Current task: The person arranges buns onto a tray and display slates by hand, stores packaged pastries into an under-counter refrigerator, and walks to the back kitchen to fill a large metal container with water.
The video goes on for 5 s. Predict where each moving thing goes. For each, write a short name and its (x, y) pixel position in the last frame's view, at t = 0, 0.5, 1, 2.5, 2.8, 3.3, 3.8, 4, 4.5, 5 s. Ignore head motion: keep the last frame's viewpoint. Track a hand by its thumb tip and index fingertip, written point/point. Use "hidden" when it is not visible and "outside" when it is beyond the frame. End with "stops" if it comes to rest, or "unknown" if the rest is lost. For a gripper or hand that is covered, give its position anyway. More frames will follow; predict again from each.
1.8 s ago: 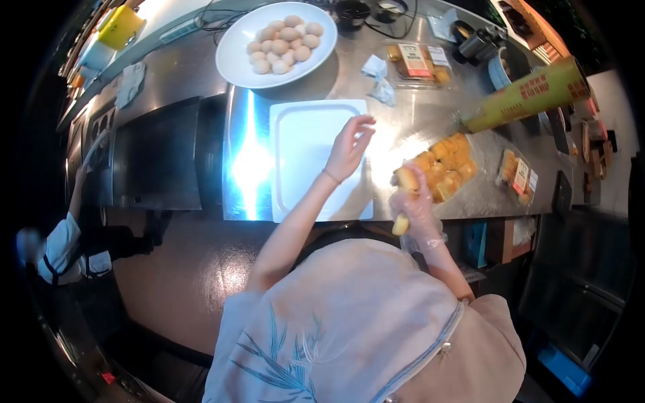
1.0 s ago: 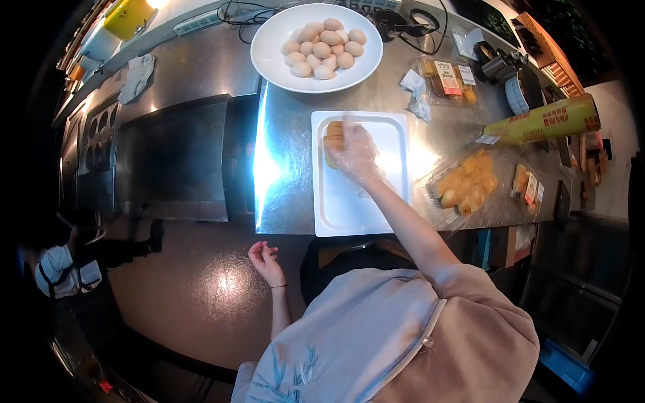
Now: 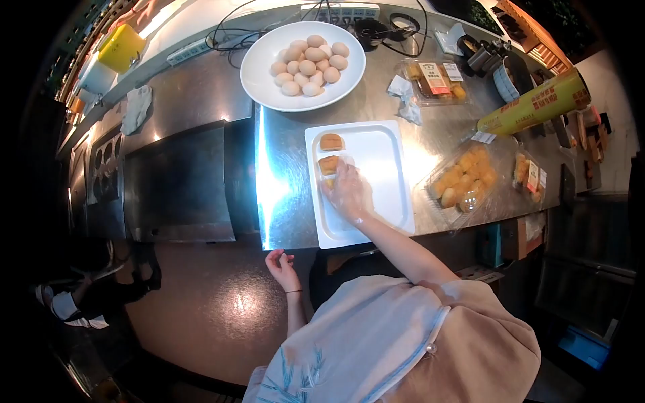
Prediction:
left hand: (283, 252)/(278, 248) (284, 252)/(279, 248) (428, 206)/(422, 181) (443, 166)/(440, 160) (432, 161)/(430, 157) (431, 161)/(428, 156) (436, 162)/(432, 158) (433, 163)/(429, 159) (434, 166)/(429, 159) (442, 170)/(436, 161)
right hand: (324, 183)/(342, 160) (328, 162)/(346, 147) (464, 226)/(470, 218) (455, 203)/(468, 180) (448, 205)/(465, 177) (476, 206)/(480, 195) (485, 191)/(494, 182) (486, 189)/(487, 185) (491, 180)/(496, 174) (466, 209)/(485, 183)

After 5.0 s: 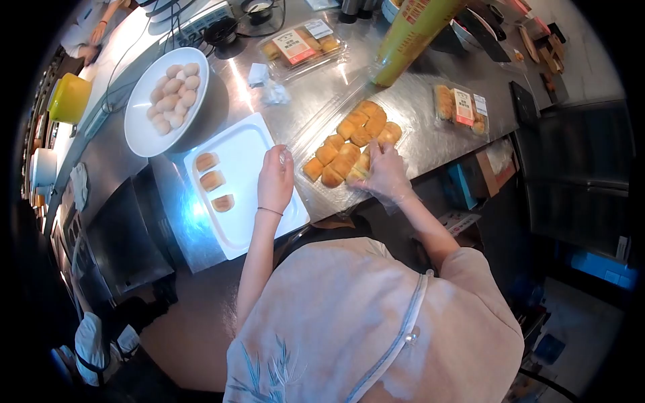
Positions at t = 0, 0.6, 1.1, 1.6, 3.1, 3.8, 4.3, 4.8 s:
second bunch of golden buns: (361, 168) (361, 166) (227, 169) (231, 172) (231, 168) stops
left hand: (290, 155)/(285, 147) (291, 155)/(285, 149) (281, 223)/(264, 202) (232, 284)/(218, 280) (229, 272)/(220, 267) (221, 242)/(215, 236) (305, 167)/(299, 153) (300, 160)/(293, 147)
right hand: (358, 180)/(377, 141) (361, 177)/(367, 148) (237, 176)/(213, 144) (226, 171)/(221, 147) (223, 214)/(218, 189) (241, 190)/(240, 175) (363, 177)/(379, 147) (334, 180)/(343, 141)

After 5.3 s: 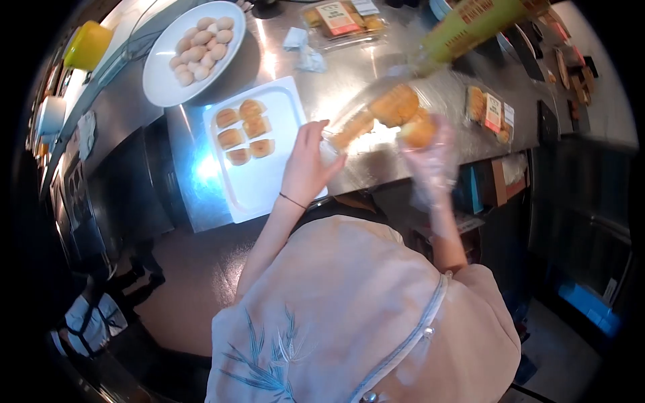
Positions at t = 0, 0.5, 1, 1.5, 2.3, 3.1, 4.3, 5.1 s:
third bunch of golden buns: (418, 131) (277, 120) stops
left hand: (342, 152)/(328, 124) (259, 227)/(233, 209) (228, 231)/(207, 225) (230, 225)/(210, 215) (213, 227)/(198, 217) (301, 183)/(305, 182) (482, 128)/(489, 121) (507, 142)/(512, 130)
right hand: (402, 137)/(433, 115) (283, 127)/(267, 103) (273, 126)/(287, 103) (265, 133)/(291, 115) (244, 108)/(241, 102) (427, 155)/(432, 148) (496, 144)/(495, 142) (505, 142)/(500, 135)

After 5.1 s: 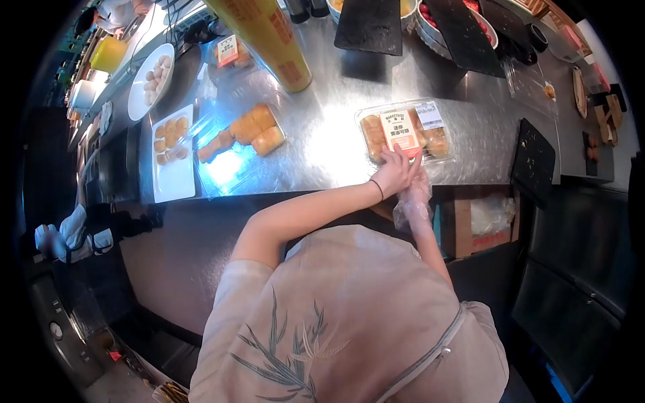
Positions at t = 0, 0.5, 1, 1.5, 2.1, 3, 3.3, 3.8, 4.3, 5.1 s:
labeled clear clamshell box of pastries: (405, 132) (410, 137) (416, 144) (412, 148) stops
bunch of mini croissants: hidden hidden (446, 118) (434, 122) (422, 117) (217, 174) (221, 178) (227, 177) stops
mini croissant: hidden hidden (423, 164) (423, 164) (423, 164) hidden hidden hidden (416, 150) (223, 165)
left hand: (407, 169)/(418, 151) (413, 166)/(424, 147) (396, 112)/(403, 83) (364, 110)/(359, 88) (268, 193)/(264, 182) (209, 200)/(202, 197) (210, 198)/(207, 195) stops
right hand: (412, 169)/(412, 160) (416, 165)/(422, 162) (443, 166)/(442, 172) (434, 129)/(428, 110) (427, 126)/(430, 109) (219, 178)/(209, 166) (217, 178)/(212, 169) (346, 152)/(354, 150) (409, 152)/(423, 146) (222, 166)/(229, 160)

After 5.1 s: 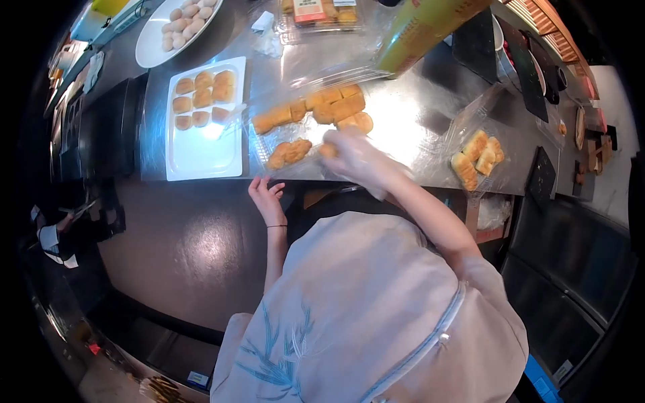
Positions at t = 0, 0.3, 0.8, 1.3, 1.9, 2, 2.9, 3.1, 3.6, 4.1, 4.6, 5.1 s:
mini croissant: (329, 150) (307, 145) (278, 138) (272, 143) (314, 138) (310, 140) hidden hidden (320, 137) stops
fourth bunch of golden buns: (278, 116) (278, 116) (278, 116) (278, 116) (278, 116) (278, 116) (267, 122) (265, 128) (264, 132) (271, 128) (288, 120) (321, 144)
left hand: (263, 179)/(261, 175) (252, 189)/(250, 185) (240, 182)/(238, 177) (229, 140)/(214, 130) (255, 167)/(247, 165) (258, 172)/(256, 171) (252, 179)/(243, 171) (251, 183)/(241, 176) (259, 182)/(250, 172) (255, 183)/(246, 174) (253, 176)/(231, 164) (243, 161)/(224, 150)
right hand: (329, 151)/(335, 144) (269, 132)/(272, 129) (318, 111)/(324, 112) (266, 141)/(270, 121) (313, 137)/(316, 127) (314, 123)/(311, 131) (281, 124)/(283, 118) (275, 125)/(283, 122) (264, 129)/(262, 124) (260, 129)/(267, 126) (282, 127)/(288, 115) (343, 114)/(308, 135)

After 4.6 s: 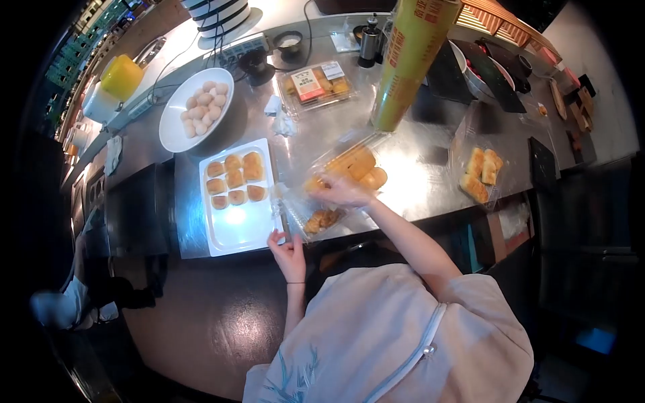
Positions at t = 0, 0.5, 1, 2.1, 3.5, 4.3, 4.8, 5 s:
fourth bunch of golden buns: (319, 184) (351, 196) hidden (431, 185) hidden hidden hidden hidden
small golden pastry piece: (542, 111) (542, 111) (542, 111) (542, 111) hidden hidden (542, 98) (544, 95)
left hand: (298, 236)/(277, 228) (289, 222)/(271, 214) (282, 241)/(268, 236) (304, 225)/(298, 218) (475, 185)/(470, 177) (460, 203)/(458, 197) (463, 207)/(454, 201) (456, 204)/(449, 198)
right hand: (316, 190)/(318, 180) (363, 167)/(340, 189) (320, 180)/(324, 178) (431, 179)/(425, 180) (548, 102)/(550, 104) (543, 100)/(547, 102) (538, 99)/(541, 100) (539, 98)/(541, 95)

